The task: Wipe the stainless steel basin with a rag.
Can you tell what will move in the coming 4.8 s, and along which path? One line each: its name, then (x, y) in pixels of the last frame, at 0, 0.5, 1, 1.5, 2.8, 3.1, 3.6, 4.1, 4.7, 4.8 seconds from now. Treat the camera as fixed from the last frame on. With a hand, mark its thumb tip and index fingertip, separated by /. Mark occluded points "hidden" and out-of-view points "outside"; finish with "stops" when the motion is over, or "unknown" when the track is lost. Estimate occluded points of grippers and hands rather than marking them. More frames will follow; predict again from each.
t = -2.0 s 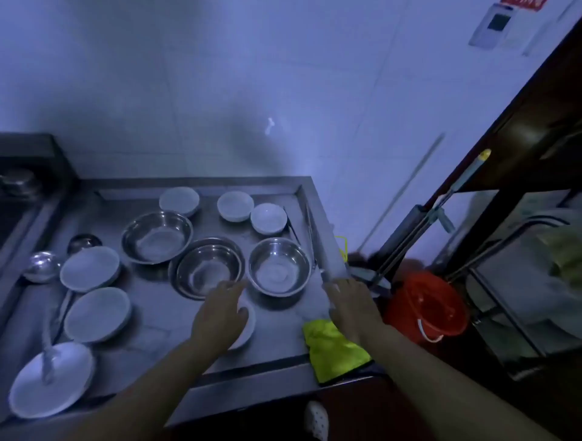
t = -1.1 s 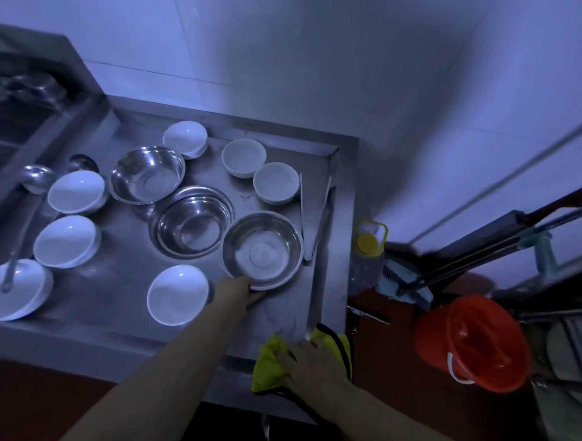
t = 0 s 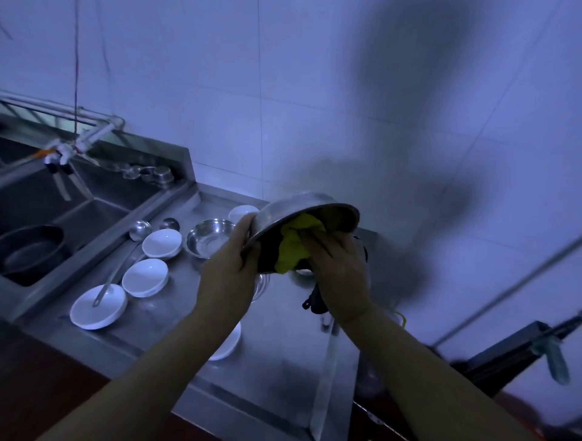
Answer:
stainless steel basin: (300, 227) (293, 199) (287, 198) (293, 208) (271, 229) (282, 214) (300, 227) (298, 213) (317, 220) (319, 217)
yellow rag with black trim: (305, 247) (279, 250) (296, 240) (300, 249) (283, 253) (274, 252) (337, 212) (336, 222) (350, 173) (359, 159)
left hand: (255, 244)/(258, 213) (242, 214)/(250, 197) (238, 226)/(249, 201) (245, 213)/(254, 200) (223, 225)/(233, 214) (247, 242)/(253, 235) (268, 255)/(280, 256) (264, 202)/(270, 225) (293, 210)/(294, 220) (286, 223)/(293, 224)
right hand: (312, 247)/(310, 234) (250, 265)/(246, 234) (279, 245)/(269, 233) (285, 250)/(278, 248) (276, 260)/(270, 256) (272, 254)/(254, 251) (321, 228)/(315, 203) (309, 247)/(296, 236) (301, 187)/(299, 188) (307, 170)/(307, 173)

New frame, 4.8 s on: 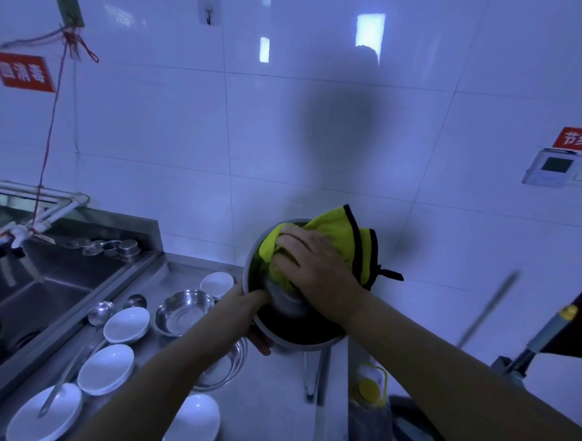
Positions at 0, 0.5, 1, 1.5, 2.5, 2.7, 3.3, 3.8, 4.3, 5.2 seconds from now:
stainless steel basin: (296, 289) (278, 248) (300, 256) (298, 271) (322, 289) (313, 299) (295, 288) (294, 279) (317, 274) (297, 262)
yellow rag with black trim: (326, 247) (315, 267) (318, 297) (326, 298) (310, 293) (305, 285) (335, 276) (315, 290) (305, 270) (339, 282)
left hand: (268, 302)/(274, 300) (238, 265)/(250, 253) (270, 263)/(273, 256) (259, 281)/(254, 249) (268, 278)/(300, 290) (274, 274)/(294, 283) (253, 276)/(274, 276) (255, 263)/(276, 269) (281, 259)/(309, 257) (263, 264)/(284, 258)
right hand: (283, 253)/(283, 255) (299, 288)/(295, 271) (313, 294)/(298, 288) (322, 297)/(312, 298) (279, 326)/(284, 321) (289, 290)/(293, 290) (328, 289)/(335, 259) (320, 302)/(307, 277) (306, 284)/(290, 258) (342, 293)/(342, 263)

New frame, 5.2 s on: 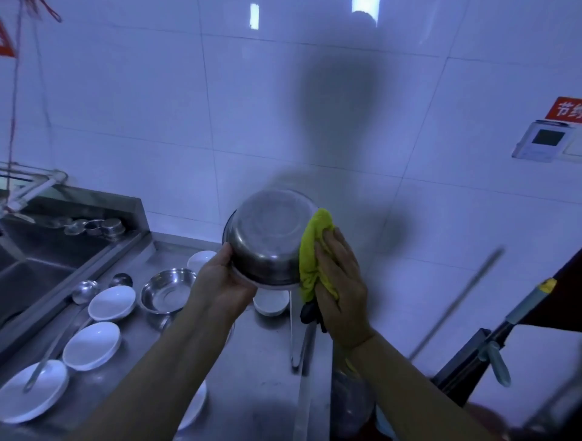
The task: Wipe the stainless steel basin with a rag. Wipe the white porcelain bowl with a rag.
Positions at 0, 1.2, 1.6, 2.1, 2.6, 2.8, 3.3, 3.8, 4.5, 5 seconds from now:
stainless steel basin: (273, 236) (263, 307) (256, 323) (245, 336) (211, 362) stops
yellow rag with black trim: (316, 256) (332, 338) (332, 363) (311, 368) (270, 382) (262, 387) (201, 402) (133, 351) (137, 351) (166, 323)
white porcelain bowl: (194, 405) (194, 405) (194, 405) (194, 405) (176, 394) (172, 394) (123, 387) (54, 345) (86, 318) (107, 296)
left hand: (239, 239)/(261, 233) (253, 333)/(247, 338) (239, 405)/(249, 385) (246, 389)/(249, 370) (163, 414)/(149, 415) (157, 417)/(156, 415) (130, 370)/(131, 356) (82, 338)/(84, 309) (102, 284)/(118, 280) (123, 281)/(129, 263)
right hand: (319, 267)/(318, 237) (336, 324)/(325, 310) (335, 353)/(323, 336) (314, 360)/(303, 343) (274, 370)/(262, 354) (267, 373)/(254, 357) (210, 390)/(189, 371) (115, 377)/(99, 349) (113, 359)/(114, 340) (138, 331)/(140, 314)

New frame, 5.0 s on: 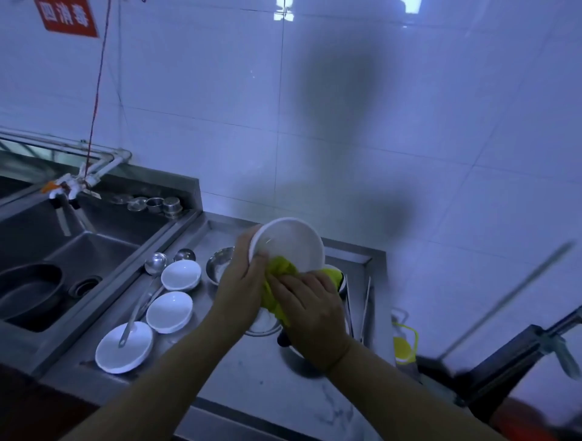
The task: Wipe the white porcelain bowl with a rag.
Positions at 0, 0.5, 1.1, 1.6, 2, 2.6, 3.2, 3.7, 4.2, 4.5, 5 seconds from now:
yellow rag with black trim: (293, 286) (305, 278) (294, 276) (302, 279) (287, 301) (178, 308) (104, 317) (110, 254) (186, 230) (199, 218) (188, 211)
white porcelain bowl: (286, 252) (296, 246) (287, 245) (288, 255) (269, 294) (156, 291) (68, 295) (109, 258) (161, 222) (180, 215) (175, 208)
left hand: (262, 245)/(269, 229) (277, 249)/(276, 228) (269, 250)/(270, 227) (273, 263)/(271, 236) (254, 283)/(267, 254) (152, 269)/(168, 254) (58, 318)/(64, 310) (99, 259)/(125, 260) (152, 221)/(171, 218) (168, 215)/(181, 209) (163, 204)/(177, 202)
right hand: (268, 291)/(269, 276) (290, 280)/(286, 268) (278, 279)/(275, 269) (291, 286)/(285, 282) (292, 317)/(273, 303) (182, 328)/(162, 322) (105, 312)/(94, 288) (87, 258)/(121, 229) (188, 200)/(185, 202) (195, 212)/(204, 203) (183, 209)/(192, 198)

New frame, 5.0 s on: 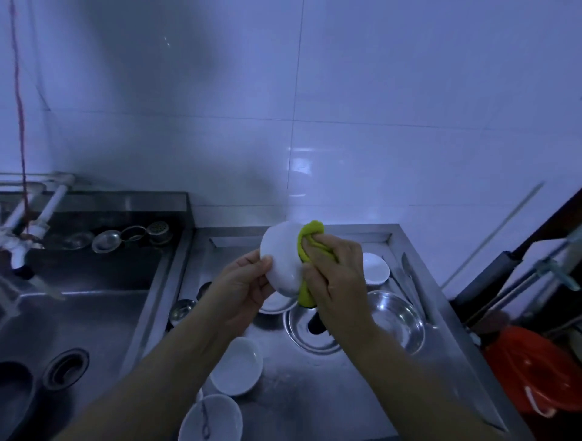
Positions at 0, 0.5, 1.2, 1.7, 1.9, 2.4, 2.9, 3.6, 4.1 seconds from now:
yellow rag with black trim: (312, 259) (270, 254) (337, 307) (388, 382) (384, 398) (366, 394) (325, 385) (273, 378) (224, 356)
white porcelain bowl: (285, 257) (260, 247) (313, 299) (305, 323) (290, 339) (292, 350) stops
white porcelain bowl: (236, 366) (236, 366) (236, 366) (236, 366) (236, 366) (236, 366) (237, 365) (217, 352) (175, 320)
left hand: (271, 258)/(288, 250) (254, 253)/(272, 242) (295, 293)/(305, 293) (298, 340)/(296, 342) (286, 353)/(294, 346) (264, 405)/(272, 394) (221, 360)/(214, 352) (205, 367)/(198, 345) (157, 358)/(150, 315)
right hand: (308, 259)/(303, 239) (262, 266)/(263, 242) (339, 264)/(318, 255) (402, 344)/(388, 348) (393, 361)/(382, 354) (372, 361)/(363, 354) (329, 349)/(323, 347) (271, 337)/(270, 339) (221, 328)/(227, 317)

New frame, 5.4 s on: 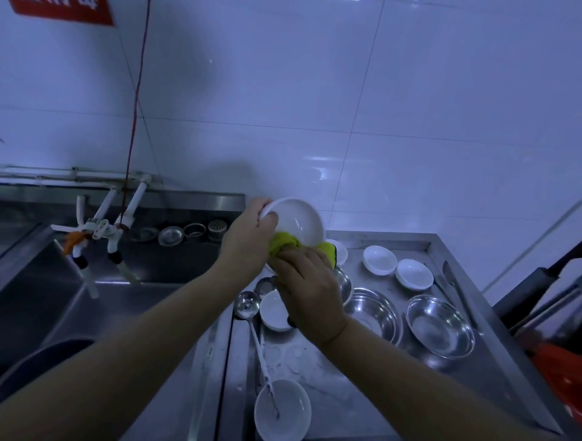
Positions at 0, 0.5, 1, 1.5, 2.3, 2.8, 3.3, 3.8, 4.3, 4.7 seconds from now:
yellow rag with black trim: (298, 250) (299, 242) (310, 247) (306, 244) (308, 247) (305, 268) (305, 247) (293, 280) (326, 282) (358, 255)
white porcelain bowl: (293, 227) (286, 226) (292, 241) (308, 218) (299, 236) (298, 255) (297, 255) (307, 235) (318, 246) (310, 250)
left hand: (273, 211)/(280, 206) (276, 219)/(280, 198) (278, 221)/(294, 207) (283, 218)/(293, 190) (281, 217)/(291, 199) (279, 233)/(294, 217) (287, 228)/(303, 216) (284, 213)/(301, 198) (279, 285)/(300, 264) (285, 259)/(290, 262)
right hand: (277, 264)/(275, 259) (293, 250)/(286, 251) (301, 255)/(298, 257) (295, 254)/(291, 251) (319, 266)/(305, 247) (308, 299)/(290, 287) (315, 267)/(298, 255) (289, 286)/(284, 261) (322, 281)/(315, 271) (351, 246)/(350, 220)

